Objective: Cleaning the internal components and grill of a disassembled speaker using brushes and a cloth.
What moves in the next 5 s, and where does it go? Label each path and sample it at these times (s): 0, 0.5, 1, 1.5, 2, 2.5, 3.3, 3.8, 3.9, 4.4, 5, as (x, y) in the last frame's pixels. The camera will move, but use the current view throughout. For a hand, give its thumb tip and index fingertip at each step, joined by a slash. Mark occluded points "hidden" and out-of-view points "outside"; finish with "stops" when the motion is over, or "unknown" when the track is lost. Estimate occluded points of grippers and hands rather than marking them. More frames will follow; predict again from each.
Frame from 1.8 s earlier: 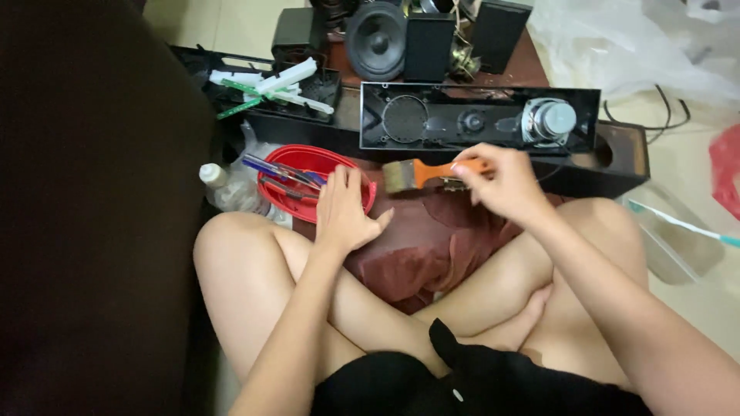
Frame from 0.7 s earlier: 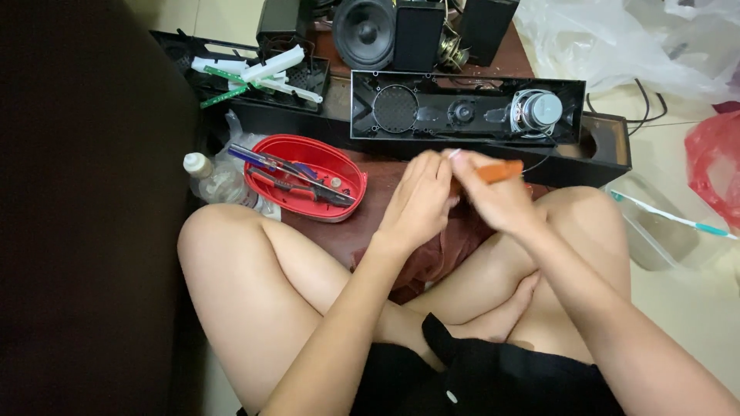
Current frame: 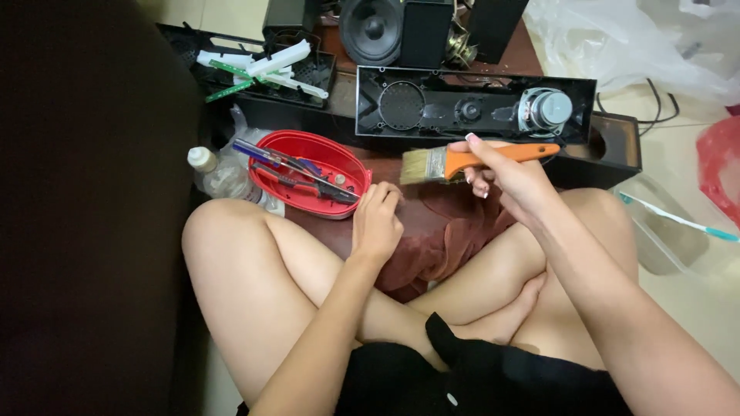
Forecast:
orange-handled paintbrush: (474, 159) (488, 129) (502, 146) (552, 107) (606, 93) (644, 99) (594, 91) (614, 65) (601, 69) (608, 64) (619, 65)
left hand: (392, 211)/(401, 208) (395, 215)/(401, 217) (398, 217)/(401, 223) (398, 217)/(403, 219) (404, 190)/(409, 177) (438, 156)/(439, 46) (418, 131)/(431, 68) stops
right hand: (471, 137)/(456, 143) (473, 131)/(469, 119) (492, 146)/(488, 143) (540, 109)/(540, 112) (601, 95)/(601, 104) (635, 103)/(631, 102) (590, 84)/(587, 102) (605, 61)/(597, 79) (598, 65)/(593, 79) (601, 62)/(596, 59) (606, 65)/(604, 51)

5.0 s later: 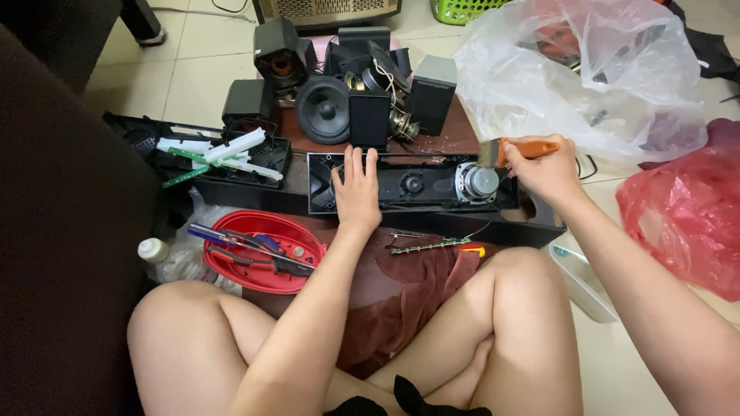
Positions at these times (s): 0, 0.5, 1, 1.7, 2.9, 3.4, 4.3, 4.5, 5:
orange-handled paintbrush: (518, 150) (521, 147) (541, 156) (560, 167) (595, 163) (596, 183) (589, 192) (573, 198) (542, 199)
right hand: (508, 151)/(505, 139) (511, 147)/(509, 142) (529, 163)/(522, 150) (550, 164)/(550, 170) (586, 159)/(593, 166) (586, 187)/(593, 198) (581, 190)/(586, 198) (565, 196)/(569, 204) (535, 197)/(535, 201)

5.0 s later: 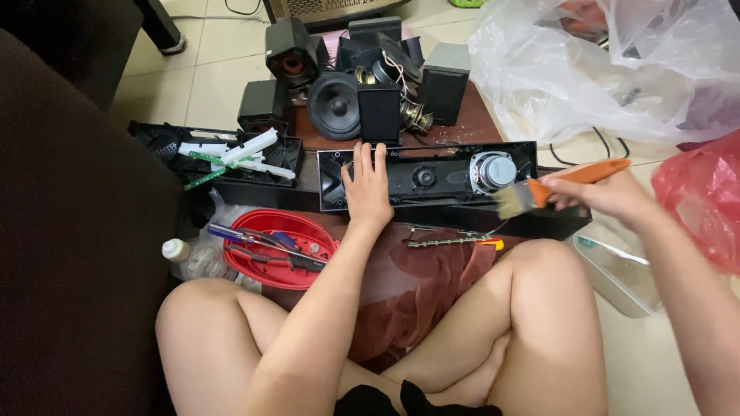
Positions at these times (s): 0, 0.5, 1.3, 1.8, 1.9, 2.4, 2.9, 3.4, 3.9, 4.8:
orange-handled paintbrush: (557, 186) (584, 168) (612, 163) (604, 161) (594, 171) (624, 158) (594, 166) (596, 149) (570, 154) (559, 161)
right hand: (550, 185)/(550, 188) (569, 172)/(570, 169) (606, 156)/(609, 165) (601, 149)/(596, 158) (591, 156)/(588, 177) (616, 150)/(617, 153) (594, 156)/(588, 165) (594, 141)/(596, 143) (560, 150)/(560, 152) (552, 157)/(551, 164)

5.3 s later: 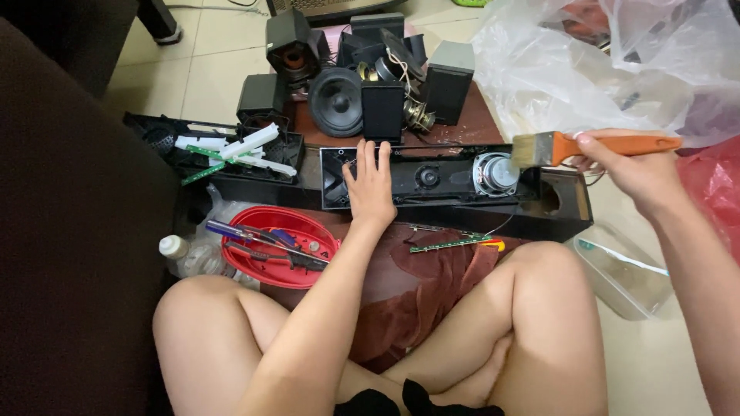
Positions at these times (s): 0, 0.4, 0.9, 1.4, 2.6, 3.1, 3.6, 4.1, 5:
orange-handled paintbrush: (590, 147) (523, 176) (506, 176) (530, 184) (568, 185) (573, 175) (589, 156) (444, 176) (484, 198)
right hand: (584, 142)/(583, 142) (515, 180)/(507, 173) (501, 186)/(493, 173) (521, 198)/(502, 186) (565, 191)/(560, 178) (568, 170)/(571, 183) (580, 151)/(580, 154) (431, 182)/(422, 170) (477, 206)/(472, 196)

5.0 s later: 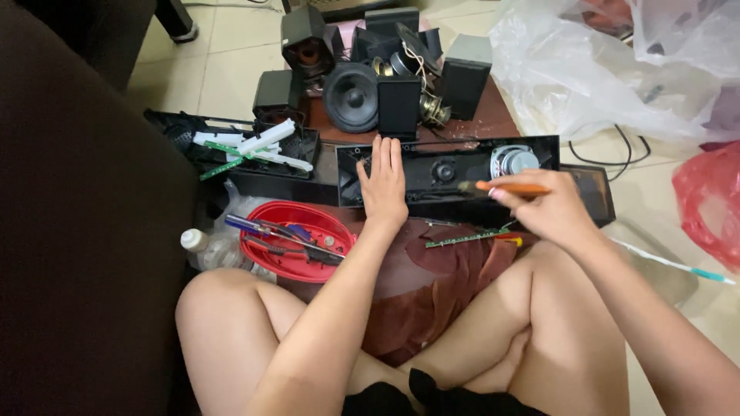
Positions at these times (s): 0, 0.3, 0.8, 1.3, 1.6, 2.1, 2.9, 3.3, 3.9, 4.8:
orange-handled paintbrush: (504, 188) (491, 225) (418, 229) stops
white and teal toothbrush: (671, 262) (671, 262) (671, 262) (681, 259) (711, 249) outside (725, 269) (713, 273) (702, 179) (447, 176)
left hand: (389, 193)/(394, 142) (385, 186)/(381, 149) (416, 184)/(427, 180) (539, 202)/(544, 202) (568, 218)/(568, 220) (587, 237)/(594, 241) (585, 243)/(595, 248) (583, 242)/(593, 248) (471, 217)/(480, 202) (390, 199)/(336, 182)
right hand: (498, 197)/(492, 186) (487, 226)/(480, 223) (509, 224)/(499, 222) (686, 272)/(699, 267) (711, 276)/(699, 272) (732, 284)/(718, 273) (692, 291)/(681, 290) (691, 292)/(683, 300) (677, 197)/(658, 201) (471, 197)/(468, 185)

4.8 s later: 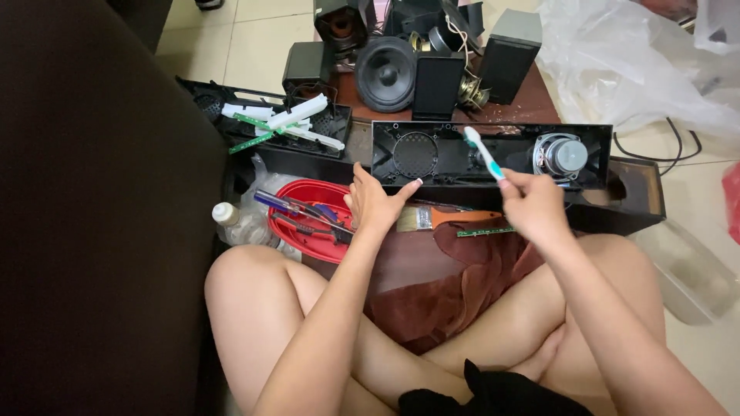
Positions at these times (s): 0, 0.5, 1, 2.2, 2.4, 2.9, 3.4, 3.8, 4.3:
white and teal toothbrush: (490, 162) (521, 166) (548, 164) (498, 154) (535, 150) (501, 155) (537, 153) (524, 155) (543, 157)
left hand: (416, 184)/(359, 164) (412, 184)/(371, 165) (409, 185)/(369, 167) (411, 185)/(375, 169) (404, 183)/(365, 166) (410, 185)/(374, 169) (408, 183)/(371, 167) (409, 185)/(362, 164) (405, 185)/(370, 168)
right hand: (502, 186)/(499, 173) (544, 190)/(540, 181) (583, 181)/(583, 170) (525, 158)/(523, 152) (564, 155)/(569, 149) (528, 156)/(528, 153) (564, 157)/(569, 152) (551, 161)/(557, 154) (574, 160)/(578, 150)

